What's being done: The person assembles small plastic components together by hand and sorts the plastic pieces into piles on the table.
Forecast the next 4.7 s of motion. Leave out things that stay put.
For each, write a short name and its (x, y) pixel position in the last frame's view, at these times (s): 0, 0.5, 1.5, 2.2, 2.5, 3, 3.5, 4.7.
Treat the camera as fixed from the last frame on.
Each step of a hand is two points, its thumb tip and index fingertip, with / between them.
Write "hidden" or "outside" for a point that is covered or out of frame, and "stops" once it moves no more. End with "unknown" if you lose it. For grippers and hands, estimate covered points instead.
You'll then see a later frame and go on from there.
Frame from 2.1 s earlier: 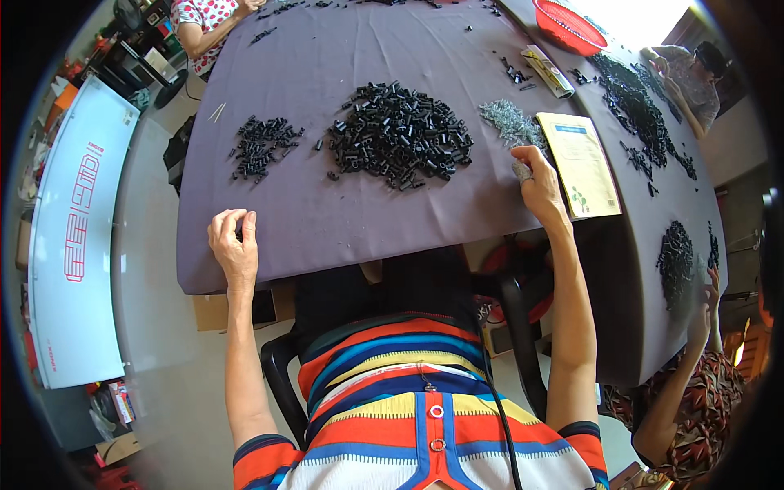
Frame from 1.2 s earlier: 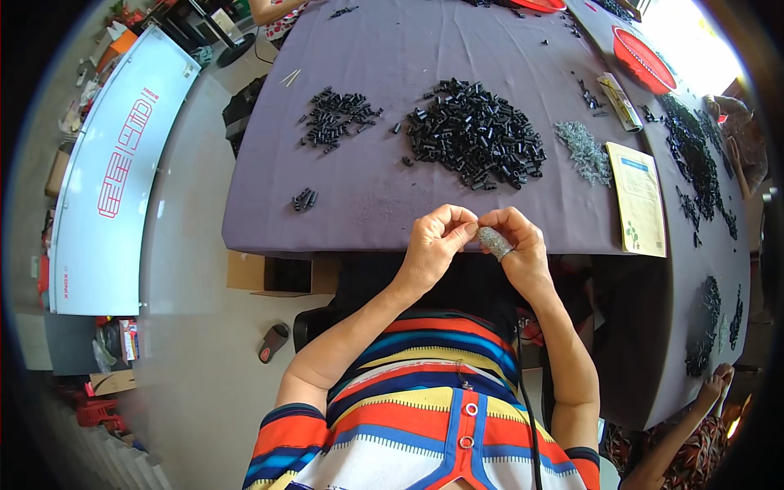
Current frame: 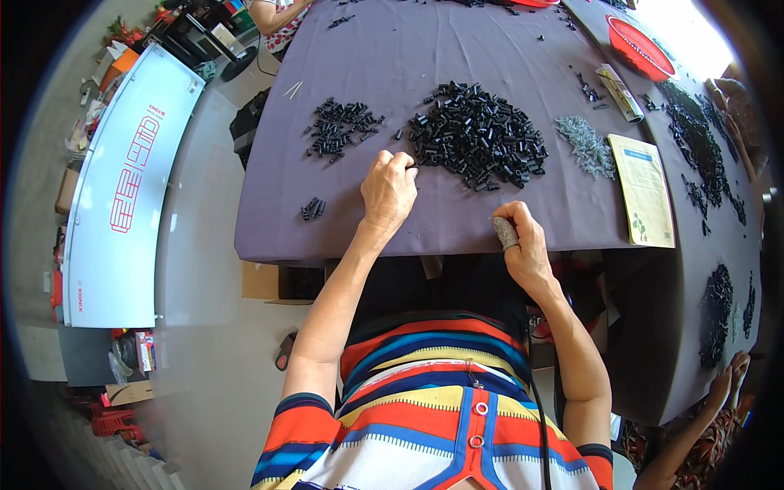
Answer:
small black plastic tube: (412, 165) (467, 217) (466, 229) (446, 208) (447, 207) (448, 209) (453, 214) (459, 215)
small black plastic insert: hidden hidden hidden hidden (464, 185) (463, 199) (462, 213) hidden
left hand: (411, 169)/(406, 164) (465, 223)/(464, 216) (462, 232)/(466, 223) (448, 212)/(450, 205) (447, 211)/(449, 204) (446, 214)/(451, 204) (451, 218)/(456, 209) (455, 216)/(457, 203)
right hand: (514, 237)/(502, 216) (501, 238)/(495, 218) (492, 237)/(493, 229) (478, 181)/(478, 180) (476, 191)/(473, 184) (479, 218)/(475, 204) (473, 226)/(469, 213) (486, 237)/(471, 223)

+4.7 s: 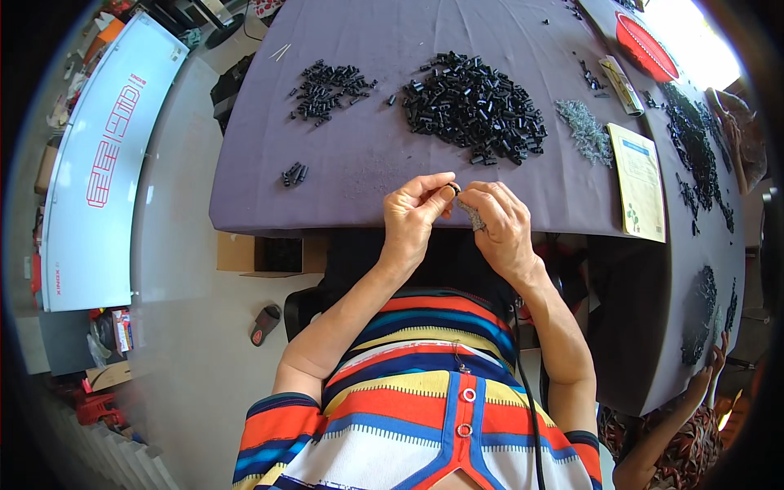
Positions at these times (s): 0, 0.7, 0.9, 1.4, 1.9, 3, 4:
small black plastic tube: (453, 187) (455, 186) (457, 192) (453, 190) (462, 205) hidden hidden
small black plastic insert: hidden (462, 191) (464, 195) (460, 200) (465, 217) hidden hidden
left hand: (448, 189)/(451, 175) (449, 189)/(448, 175) (456, 197)/(456, 181) (446, 188)/(444, 167) (454, 201)/(455, 177) (369, 170)/(364, 165) (296, 168)/(292, 165)
right hand: (480, 213)/(467, 197) (473, 202)/(474, 192) (475, 204)/(474, 195) (467, 210)/(477, 195) (454, 228)/(458, 197) (470, 206)/(478, 176) (577, 151)/(572, 141)

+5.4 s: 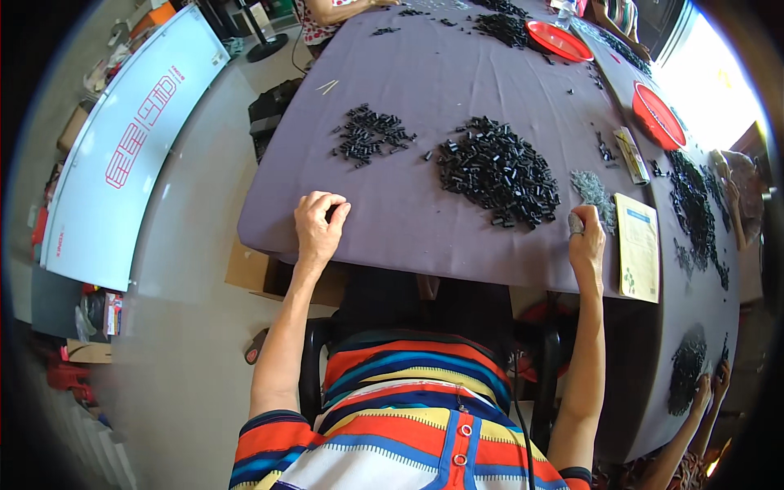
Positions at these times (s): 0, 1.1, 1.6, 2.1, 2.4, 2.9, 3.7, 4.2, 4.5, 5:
left hand: (347, 204)/(342, 202) (425, 149)/(432, 143) (469, 151)/(470, 143) (497, 120)/(499, 117) (517, 132)/(494, 125) (520, 161)/(517, 153) (477, 122)/(476, 120) (462, 130)/(469, 130) (458, 140)/(462, 136) (451, 131)/(454, 128)
right hand: (579, 223)/(576, 212) (588, 222)/(588, 211) (573, 227)/(572, 219) (567, 240)/(567, 225) stops

